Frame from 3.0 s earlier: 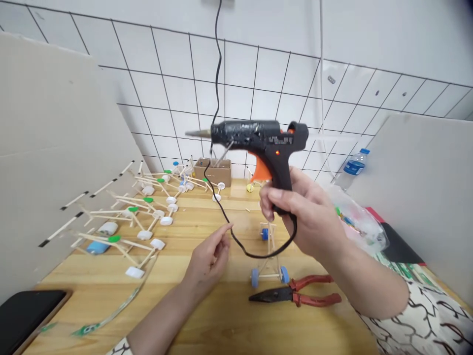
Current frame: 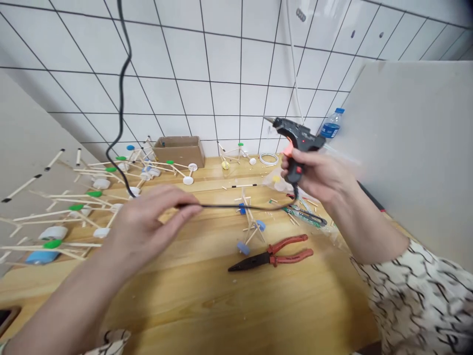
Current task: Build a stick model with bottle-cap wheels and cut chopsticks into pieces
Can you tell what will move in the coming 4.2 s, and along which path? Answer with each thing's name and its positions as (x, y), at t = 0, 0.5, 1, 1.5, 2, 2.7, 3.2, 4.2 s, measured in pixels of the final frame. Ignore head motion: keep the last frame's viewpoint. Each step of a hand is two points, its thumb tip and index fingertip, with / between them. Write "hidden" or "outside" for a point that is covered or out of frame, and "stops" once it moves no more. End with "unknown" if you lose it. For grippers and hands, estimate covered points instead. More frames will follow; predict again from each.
black hot glue gun: (297, 141) (250, 165) (244, 175) (247, 179) stops
left hand: (200, 214)/(200, 212) (187, 189)/(186, 194) (196, 202)/(196, 207) (213, 216)/(215, 219) (243, 255)/(237, 235) (238, 257)/(243, 244) (236, 255)/(240, 242) (235, 255)/(243, 240)
right hand: (289, 153)/(290, 154) (243, 159)/(240, 161) (241, 174)/(240, 176) (264, 204)/(264, 202) (273, 228)/(256, 220) (268, 244)/(258, 237) (266, 247)/(257, 241) (276, 262)/(266, 240)

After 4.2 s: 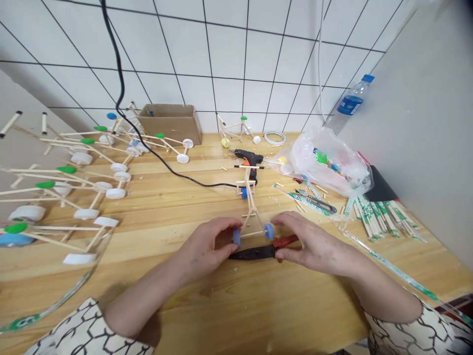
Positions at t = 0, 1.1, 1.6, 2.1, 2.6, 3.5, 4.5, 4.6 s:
left hand: (236, 244)/(245, 228) (239, 246)/(245, 231) (237, 246)/(246, 231) (240, 247)/(246, 230) (242, 245)/(245, 233) (250, 229)/(251, 234) stops
right hand: (281, 253)/(271, 229) (265, 231)/(264, 235) (263, 231)/(267, 236) (265, 230)/(265, 235) (264, 230)/(267, 236) (266, 229)/(266, 235) (275, 239)/(267, 236) (275, 240)/(267, 237)

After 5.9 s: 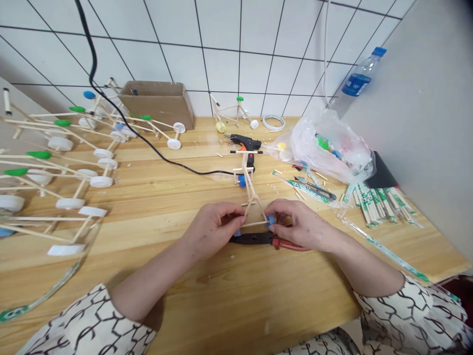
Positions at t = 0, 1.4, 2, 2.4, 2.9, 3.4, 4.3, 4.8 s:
left hand: (245, 218)/(248, 228) (246, 219)/(249, 228) (247, 218)/(249, 225) (252, 202)/(252, 201) (254, 204)/(258, 194) stops
right hand: (274, 227)/(266, 225) (264, 216)/(261, 217) (264, 214)/(262, 219) (264, 214)/(262, 218) (265, 215)/(262, 219) (265, 215)/(263, 219) (273, 228)/(264, 222) (276, 228)/(263, 222)

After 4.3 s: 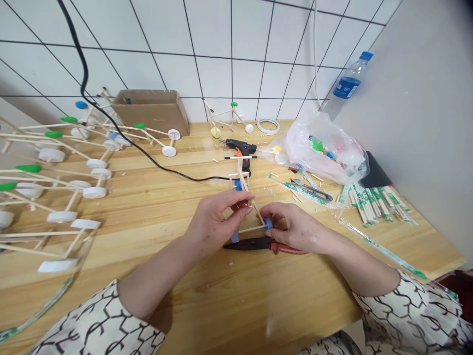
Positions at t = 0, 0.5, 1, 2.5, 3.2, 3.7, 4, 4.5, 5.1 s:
black hot glue gun: (243, 149) (243, 149) (243, 149) (243, 149) (243, 149) (243, 149) (240, 146) (241, 148) (234, 98)
right hand: (271, 233)/(261, 226) (273, 233)/(260, 226) (272, 231)/(259, 225) (272, 232)/(262, 225) (286, 196)/(279, 189) (248, 153)/(256, 158) (233, 155)/(250, 160) (241, 157)/(248, 161) (232, 114)/(239, 124)

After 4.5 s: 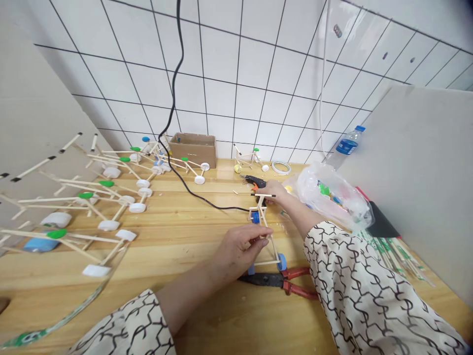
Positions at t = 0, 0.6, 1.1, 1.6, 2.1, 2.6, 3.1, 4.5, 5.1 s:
black hot glue gun: (257, 184) (259, 148) (234, 116) (308, 235) (344, 276) (358, 312) (329, 310) (310, 306) (308, 308)
right hand: (257, 192)/(262, 196) (257, 160)/(260, 167) (235, 145)/(248, 160) (302, 270)/(303, 272) (328, 310)/(326, 314) (339, 345)/(328, 307) (320, 336)/(317, 334) (304, 341)/(298, 313) (302, 338)/(299, 311)

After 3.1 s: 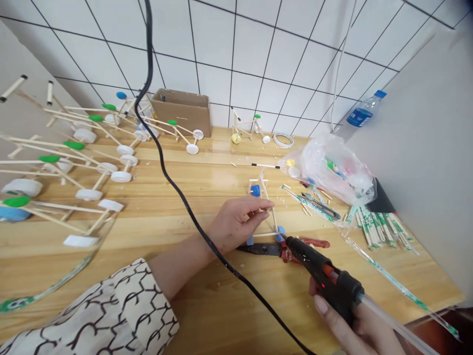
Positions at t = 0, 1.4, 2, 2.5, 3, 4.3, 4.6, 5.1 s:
black hot glue gun: (328, 279) (308, 274) (306, 276) (306, 278) (327, 278) (294, 264) (292, 263) (298, 268)
right hand: (318, 300)/(313, 298) (302, 306)/(296, 280) (299, 302)/(296, 278) (303, 300)/(297, 270) (317, 305)/(311, 279) (296, 287)/(285, 277) (294, 285)/(284, 276) (299, 288)/(288, 277)

